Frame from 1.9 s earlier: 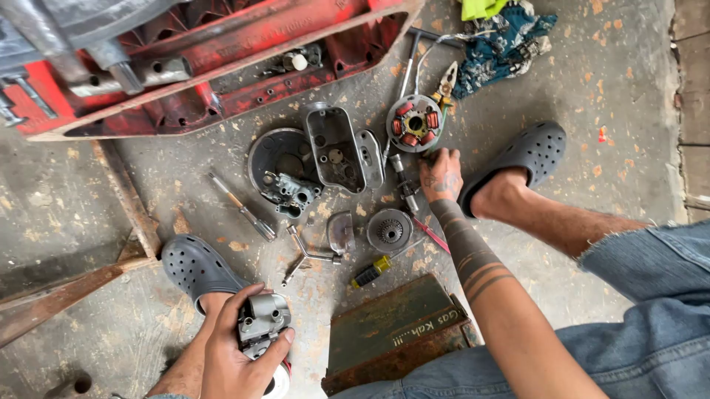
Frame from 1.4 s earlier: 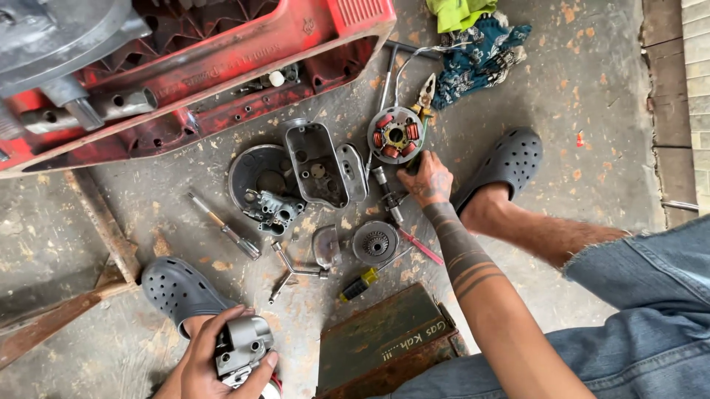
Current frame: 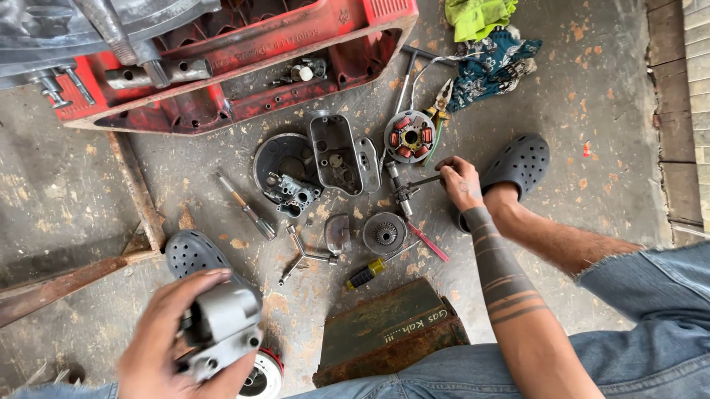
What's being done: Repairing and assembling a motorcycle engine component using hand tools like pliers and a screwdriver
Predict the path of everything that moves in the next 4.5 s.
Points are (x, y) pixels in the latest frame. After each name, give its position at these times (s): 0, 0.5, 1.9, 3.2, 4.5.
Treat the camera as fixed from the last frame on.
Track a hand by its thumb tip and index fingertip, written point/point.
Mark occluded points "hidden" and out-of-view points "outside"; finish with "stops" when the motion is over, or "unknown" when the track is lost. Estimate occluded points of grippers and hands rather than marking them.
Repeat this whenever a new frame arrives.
silver cast-metal gear selector housing: (222, 330) (182, 343) (142, 352) (113, 339) outside
steel open-end wrench: (430, 180) (430, 190) (417, 181) (443, 188) (260, 335)
left hand: (258, 357)/(216, 277) (223, 355)/(182, 294) (184, 364)/(138, 313) (158, 353)/(111, 300) outside/(65, 353)
right hand: (445, 170)/(438, 171) (401, 177)/(408, 177) (411, 169)/(415, 167) (447, 194)/(449, 190) (260, 344)/(254, 339)

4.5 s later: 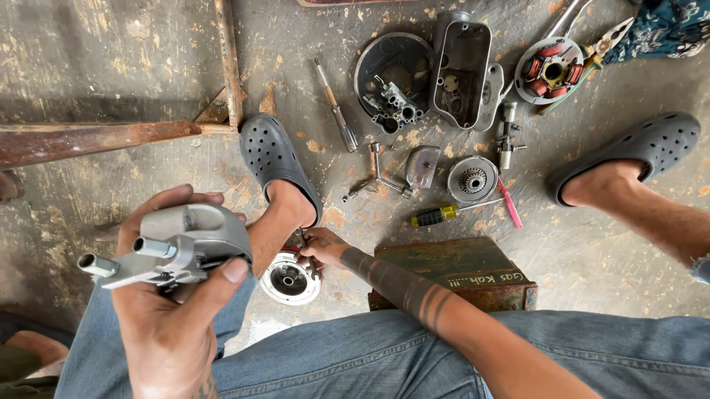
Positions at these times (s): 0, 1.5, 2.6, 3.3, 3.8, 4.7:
silver cast-metal gear selector housing: (183, 250) (176, 246) (189, 249) (187, 250) (218, 257) hidden
steel open-end wrench: (304, 244) (301, 255) (293, 249) (299, 257) (341, 225) hidden
left hand: (237, 275)/(179, 195) (233, 272)/(174, 186) (241, 275)/(186, 196) (240, 267)/(177, 198) (269, 276)/(209, 207) unknown
right hand: (303, 252)/(297, 246) (296, 268)/(298, 261) (287, 257)/(281, 248) (299, 267)/(296, 259) (333, 234)/(339, 225) unknown

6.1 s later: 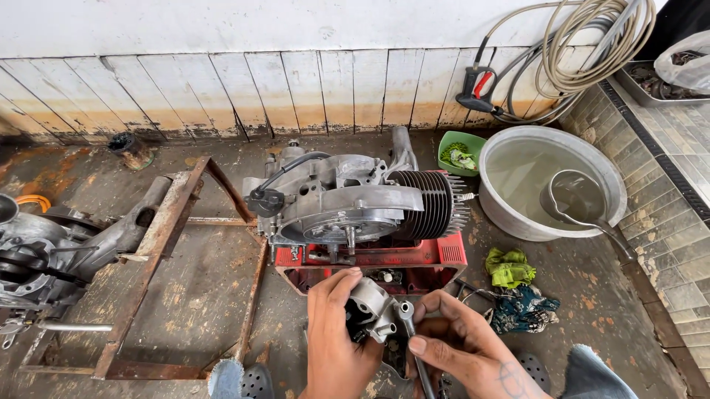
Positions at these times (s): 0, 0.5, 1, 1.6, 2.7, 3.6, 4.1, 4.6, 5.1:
silver cast-metal gear selector housing: (371, 309) (363, 310) (369, 346) (375, 335) (360, 310) (357, 314) (363, 318) (376, 344) (359, 308)
steel open-end wrench: (419, 357) (421, 343) (439, 342) (447, 287) (392, 361) (447, 320) (401, 369) (451, 334) (406, 370)
left hand: (382, 326)/(359, 273) (374, 331)/(357, 279) (375, 377)/(383, 322) (383, 371)/(384, 316) (358, 328)/(351, 277) (363, 335)/(356, 282) (369, 333)/(361, 287) (377, 369)/(387, 318) (360, 322)/(354, 274)
right hand: (414, 342)/(407, 325) (417, 330)/(409, 319) (421, 357)/(408, 355) (435, 301)/(425, 297) (400, 343)/(391, 334) (436, 333)/(422, 329) (408, 350)/(398, 347) (437, 349)/(420, 343) (405, 346)/(397, 348)

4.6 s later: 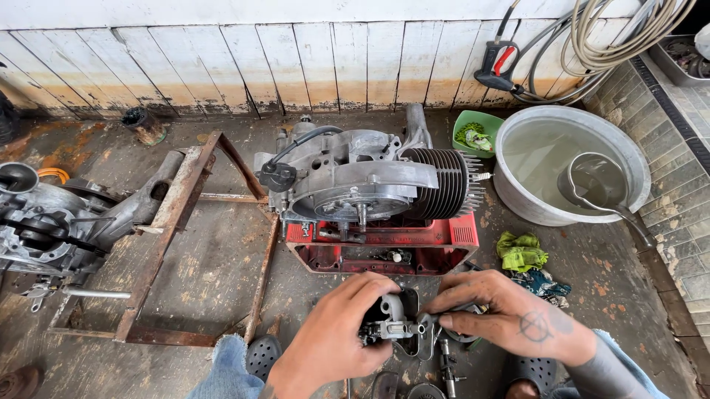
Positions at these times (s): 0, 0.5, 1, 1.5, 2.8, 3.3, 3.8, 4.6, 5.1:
silver cast-metal gear selector housing: (385, 318) (368, 284) (376, 290) (363, 287) (372, 297) (379, 311) (369, 296) (377, 309) (365, 290)
steel open-end wrench: (460, 311) (414, 345) (416, 343) (449, 299) (407, 351) (455, 295) (411, 352) (459, 298) (408, 350)
left hand: (385, 342)/(396, 293) (369, 298)/(364, 250) (369, 306)/(371, 256) (380, 314)/(372, 263) (364, 314)/(365, 262) (381, 327)/(382, 274) (373, 315)/(366, 263) (377, 324)/(380, 271) (360, 308)/(358, 255)
right hand: (446, 325)/(429, 319) (414, 322)/(405, 323) (415, 312)/(405, 314) (446, 288)/(438, 293) (417, 311)/(407, 310) (437, 308)/(429, 304) (416, 323)/(406, 321) (435, 308)/(430, 312) (413, 316)/(406, 323)

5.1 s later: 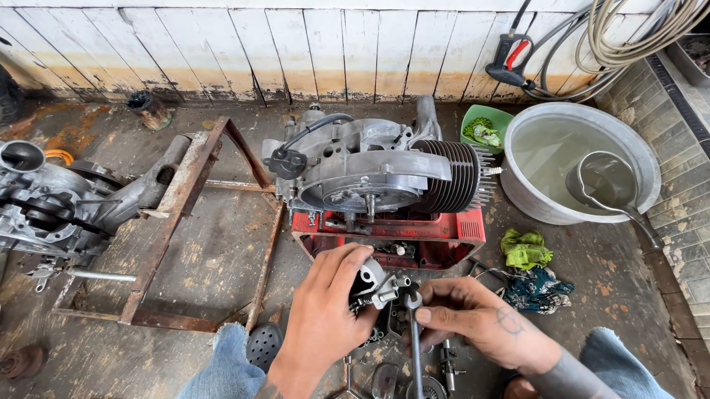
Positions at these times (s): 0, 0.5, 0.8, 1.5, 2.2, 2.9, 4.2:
silver cast-metal gear selector housing: (375, 285) (381, 290) (379, 296) (376, 288) (383, 290) (373, 288) (384, 299)
steel open-end wrench: (416, 347) (399, 343) (444, 293) (418, 347) (406, 344) (458, 277) (466, 278)
left hand: (369, 302)/(369, 249) (373, 307)/(376, 252) (369, 312)/(379, 257) (369, 306)/(373, 251) (363, 303)/(376, 250) (365, 301)/(370, 249) (379, 311)/(387, 258)
right hand: (423, 312)/(415, 319) (419, 307)/(403, 300) (430, 301)/(417, 300) (426, 311)/(414, 303) (425, 305)/(411, 296) (443, 289)/(436, 282) (444, 283)/(440, 273)

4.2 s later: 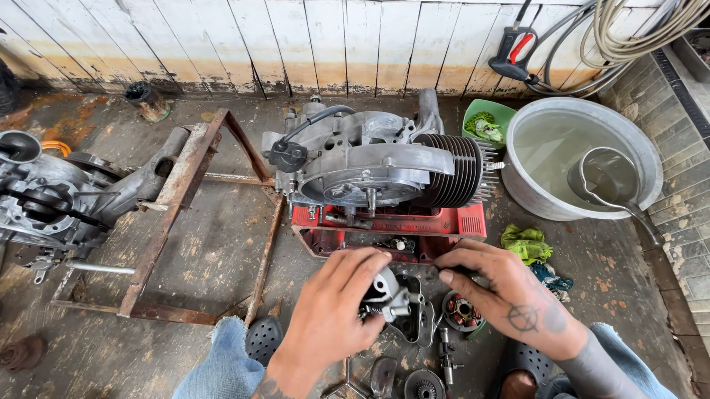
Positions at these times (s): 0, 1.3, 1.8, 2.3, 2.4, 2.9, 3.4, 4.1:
silver cast-metal gear selector housing: (384, 295) (359, 263) (376, 279) (391, 276) (390, 272) (398, 265) (393, 273) (402, 267)
steel open-end wrench: (466, 274) (461, 265) (458, 264) (470, 256) (468, 259) (448, 282) (463, 253) (450, 287)
left hand: (379, 306)/(387, 253) (378, 282)/(356, 234) (388, 297)/(382, 255) (392, 299)/(380, 252) (388, 290)/(375, 247) (383, 283)/(379, 248) (395, 296)/(383, 249) (382, 283)/(387, 245)
right hand: (444, 279)/(440, 269) (449, 277)/(437, 262) (447, 269)/(433, 261) (458, 260)/(439, 253) (456, 267)/(444, 248) (438, 289)/(426, 273) (461, 269)/(445, 238) (435, 298)/(427, 275)

